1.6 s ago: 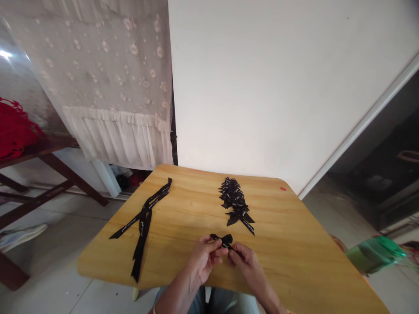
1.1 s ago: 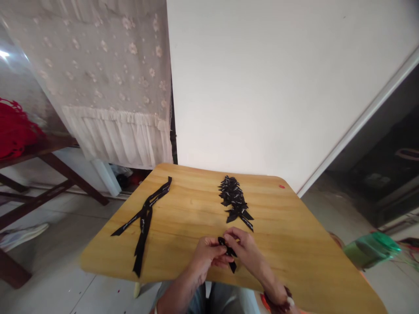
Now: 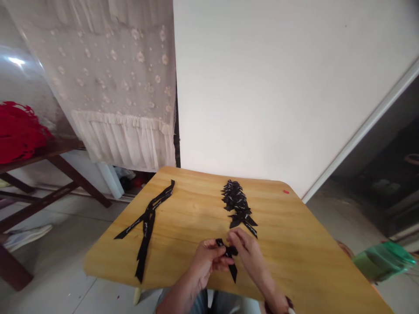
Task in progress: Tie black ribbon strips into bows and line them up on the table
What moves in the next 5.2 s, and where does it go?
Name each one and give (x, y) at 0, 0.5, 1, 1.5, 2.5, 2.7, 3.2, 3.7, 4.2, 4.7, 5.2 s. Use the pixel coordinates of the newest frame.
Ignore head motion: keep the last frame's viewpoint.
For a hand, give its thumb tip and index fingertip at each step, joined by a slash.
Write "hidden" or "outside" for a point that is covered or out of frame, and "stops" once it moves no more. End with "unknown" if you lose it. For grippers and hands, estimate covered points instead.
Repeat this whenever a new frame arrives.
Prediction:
black ribbon bow: (228, 251) (225, 246) (225, 251) (225, 250) (229, 256) (227, 256) (227, 251) (228, 251) (223, 241) (225, 217) (224, 206)
left hand: (228, 247)/(228, 248) (224, 241)/(223, 242) (226, 245)/(225, 246) (226, 245)/(225, 247) (231, 247)/(230, 253) (227, 242)/(227, 251) (221, 234)/(228, 247) (229, 251)/(227, 250) (222, 238)/(218, 237) (223, 216)/(220, 216) (225, 206)/(222, 211)
right hand: (231, 233)/(229, 241) (236, 241)/(238, 257) (232, 254)/(230, 240) (238, 245)/(236, 258) (230, 249)/(239, 266) (230, 250)/(238, 266) (232, 248)/(237, 262) (230, 247)/(236, 260) (237, 237)/(235, 247) (240, 212)/(236, 213) (223, 205)/(224, 208)

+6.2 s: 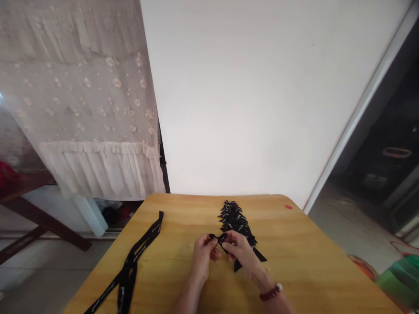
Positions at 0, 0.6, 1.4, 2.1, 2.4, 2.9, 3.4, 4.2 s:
black ribbon bow: (219, 240) (218, 238) (221, 241) (222, 245) (221, 245) (224, 243) (220, 241) (226, 247)
left hand: (218, 239)/(216, 242) (217, 238)/(214, 239) (222, 241)/(221, 245) (219, 236)/(220, 244) (219, 237)/(219, 243) (226, 243)/(223, 246) (221, 241)/(216, 244) (227, 249)/(228, 248)
right hand: (222, 242)/(223, 241) (223, 241)/(223, 234) (222, 241)/(222, 241) (225, 239)/(227, 246) (224, 240)/(227, 247) (226, 238)/(229, 247) (224, 247)/(224, 240) (229, 237)/(227, 238)

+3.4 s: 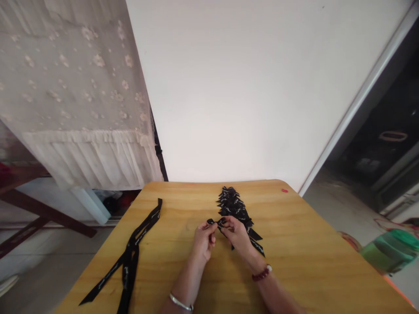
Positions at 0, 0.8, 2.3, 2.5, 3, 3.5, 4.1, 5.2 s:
left hand: (219, 224)/(214, 226) (225, 230)/(225, 229) (219, 224)/(217, 224) (220, 225)/(219, 225) (216, 220)/(218, 226) (215, 219)/(220, 224) (224, 228)/(223, 230) (212, 219)/(214, 228)
right hand: (222, 228)/(222, 222) (227, 220)/(225, 221) (223, 224)/(222, 219) (222, 225)/(221, 219) (223, 224)/(224, 230) (226, 222)/(229, 227) (222, 226)/(223, 226) (229, 223)/(230, 222)

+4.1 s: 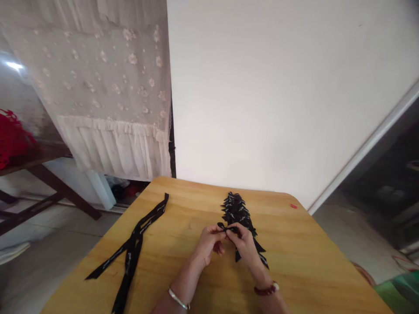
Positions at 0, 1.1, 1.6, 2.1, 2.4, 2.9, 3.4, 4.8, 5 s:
black ribbon bow: (226, 229) (228, 229) (226, 241) (225, 255) (224, 254) (226, 226) (221, 230) (222, 229) (219, 227)
left hand: (228, 233)/(226, 234) (217, 221)/(218, 231) (214, 220)/(215, 230) (214, 221)/(214, 231) (215, 221)/(215, 231) (214, 220)/(212, 227) (214, 219)/(216, 221) (223, 229)/(221, 231) (220, 226)/(217, 228)

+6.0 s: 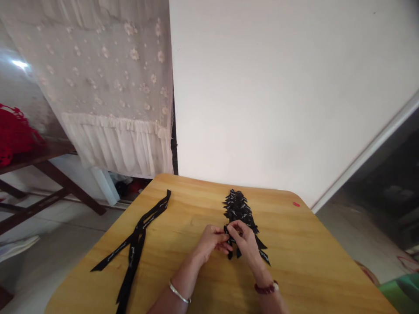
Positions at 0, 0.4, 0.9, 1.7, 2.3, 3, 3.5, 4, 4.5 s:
black ribbon bow: (229, 236) (230, 238) (225, 231) (225, 231) (224, 232) (227, 230) (225, 227) (224, 231) (227, 227)
left hand: (232, 236)/(232, 239) (234, 239)/(233, 245) (224, 225)/(222, 227) (225, 225)/(225, 228) (223, 222)/(223, 228) (228, 229)/(225, 228) (226, 227)/(223, 229) (223, 221)/(221, 227) (226, 227)/(224, 225)

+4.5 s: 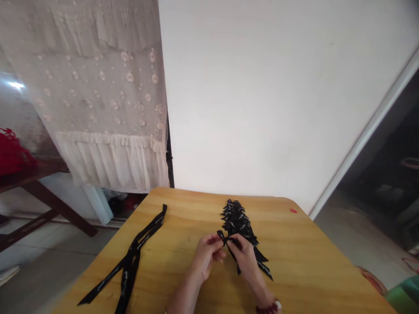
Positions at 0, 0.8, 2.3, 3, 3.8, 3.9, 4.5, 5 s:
left hand: (225, 241)/(222, 239) (225, 241)/(221, 242) (227, 244)/(224, 244) (224, 241)/(223, 241) (221, 236)/(223, 242) (220, 235)/(222, 242) (218, 234)/(219, 243) (227, 244)/(224, 246)
right hand: (227, 240)/(227, 243) (229, 239)/(230, 247) (241, 232)/(231, 238) (228, 243)/(228, 247) (226, 243)/(229, 250) (226, 243)/(229, 251) (226, 245)/(228, 252) (233, 238)/(236, 246)

